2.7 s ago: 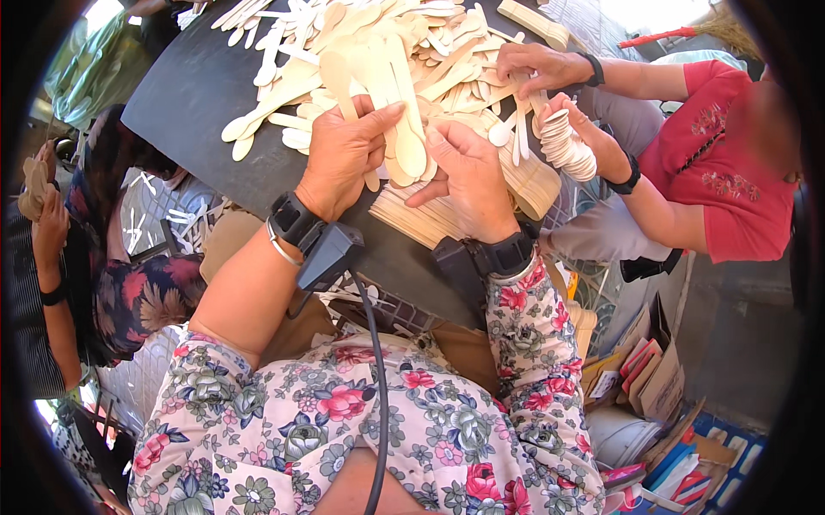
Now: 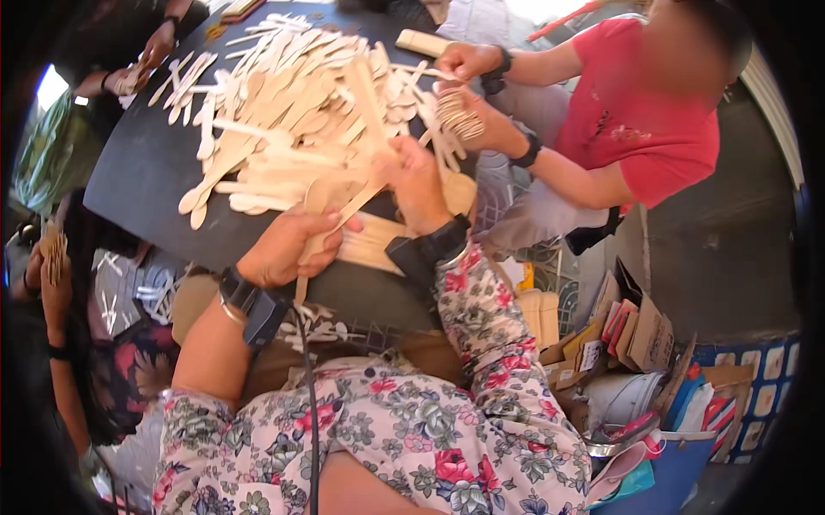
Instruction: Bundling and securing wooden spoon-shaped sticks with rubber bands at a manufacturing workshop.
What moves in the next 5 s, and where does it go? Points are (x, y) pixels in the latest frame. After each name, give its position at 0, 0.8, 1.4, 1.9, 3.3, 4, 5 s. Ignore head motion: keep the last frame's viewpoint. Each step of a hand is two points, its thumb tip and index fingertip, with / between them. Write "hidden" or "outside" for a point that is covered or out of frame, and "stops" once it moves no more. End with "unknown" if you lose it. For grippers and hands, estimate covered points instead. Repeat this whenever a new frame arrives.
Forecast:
small stack of wooden spoons: (370, 109) (395, 112) (381, 115) (385, 111) (313, 169) (306, 183) (276, 183)
left hand: (342, 212)/(360, 226) (329, 204)/(336, 195) (302, 177)/(322, 178) (312, 197)/(345, 198) (316, 208)/(329, 186) (312, 203)/(322, 181) (249, 159)/(278, 165)
right hand: (382, 164)/(380, 146) (392, 151)/(392, 142) (387, 157)/(386, 144) (389, 154)/(390, 143) (347, 192)/(343, 187) (354, 178)/(345, 196) (339, 210)/(322, 204)

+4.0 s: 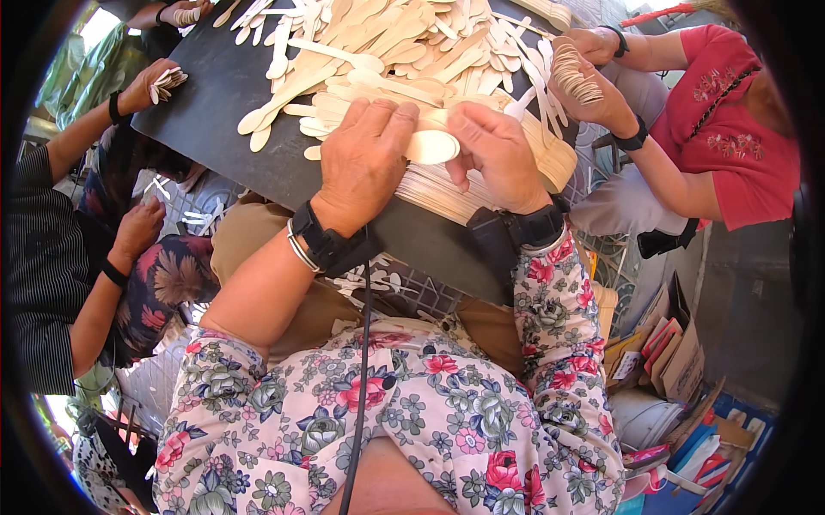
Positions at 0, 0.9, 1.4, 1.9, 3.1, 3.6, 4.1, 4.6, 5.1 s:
small stack of wooden spoons: (393, 113) (359, 105) (349, 99) (283, 106) (402, 180) (421, 156) (428, 139) (442, 153) (459, 171)
single wooden spoon: hidden hidden hidden (408, 120) (349, 121) stops
left hand: (396, 137)/(413, 114) (330, 72)/(364, 85) (306, 64)/(345, 75) (269, 64)/(293, 90) (453, 193)/(427, 209) (440, 184)/(425, 186) (423, 162)/(410, 162) (429, 171)/(425, 156) (434, 165)/(431, 163)
right hand: (453, 116)/(437, 135) (431, 148)/(410, 139) (438, 148)/(435, 120) (489, 112)/(478, 99) (436, 143)/(425, 118) (433, 157)/(428, 135) (455, 121)/(465, 110) (493, 145)/(483, 138) (511, 198)/(509, 187)

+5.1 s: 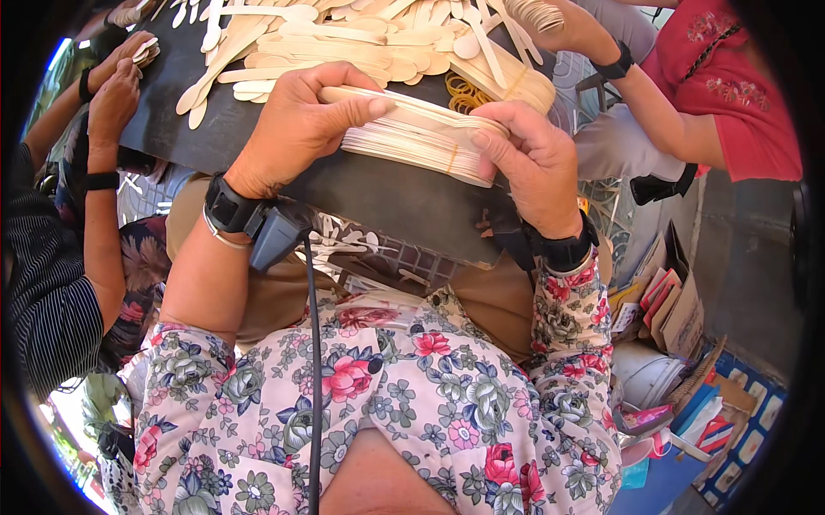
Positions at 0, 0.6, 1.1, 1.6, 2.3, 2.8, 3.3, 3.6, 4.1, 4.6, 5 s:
small stack of wooden spoons: (412, 109) (401, 111) (381, 103) (386, 108) (528, 60) (464, 81) (430, 95) (415, 126) (397, 130) (394, 130) (389, 128)
rubber-banded bundle of wooden spoons: (420, 143) (420, 143) (420, 143) (420, 143) (420, 143) (420, 143) (408, 153) (389, 170) (361, 159) (349, 157) (349, 156)
left hand: (381, 106)/(379, 105) (362, 75)/(384, 91) (365, 83)/(384, 89) (367, 83)/(388, 86) (286, 46)/(310, 48) (258, 46)/(278, 46) (401, 205)/(415, 114) (377, 213)/(390, 131) (360, 196)/(352, 122) (401, 212)/(394, 141) (388, 208)/(393, 148)
right hand: (479, 135)/(475, 123) (444, 154)/(458, 140) (444, 148)/(451, 151) (451, 138)/(452, 146) (543, 93)/(539, 94) (509, 115)/(513, 118) (479, 123)/(481, 123) (468, 153)/(474, 147) (453, 162)/(448, 146) (444, 177)/(434, 137) (436, 176)/(415, 146)

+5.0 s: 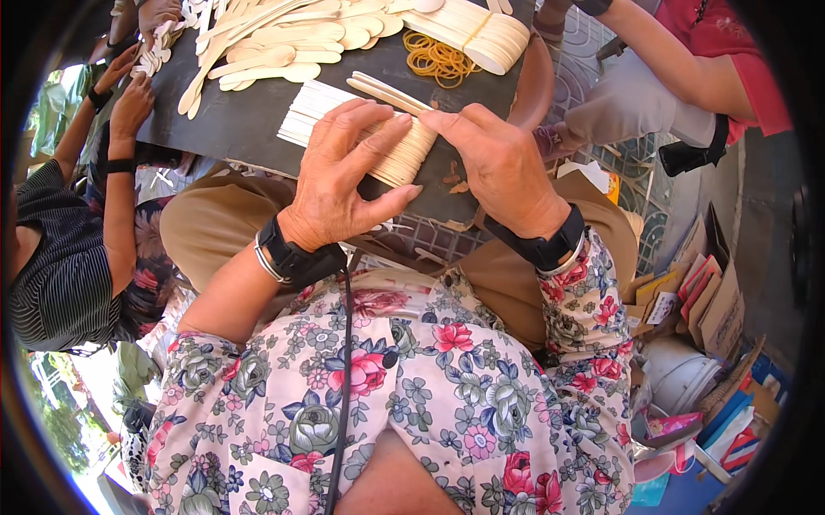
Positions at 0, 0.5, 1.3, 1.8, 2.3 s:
small stack of wooden spoons: (402, 100) (395, 100) (406, 90) (428, 94) (479, 146)
left hand: (408, 188)/(408, 121) (401, 192)/(410, 128) (407, 185)/(413, 128) (415, 153)/(414, 128) (411, 152)/(411, 125)
right hand: (460, 151)/(432, 118) (456, 148)/(426, 122) (455, 146)/(430, 113) (485, 128)/(465, 97) (536, 189)/(520, 168)

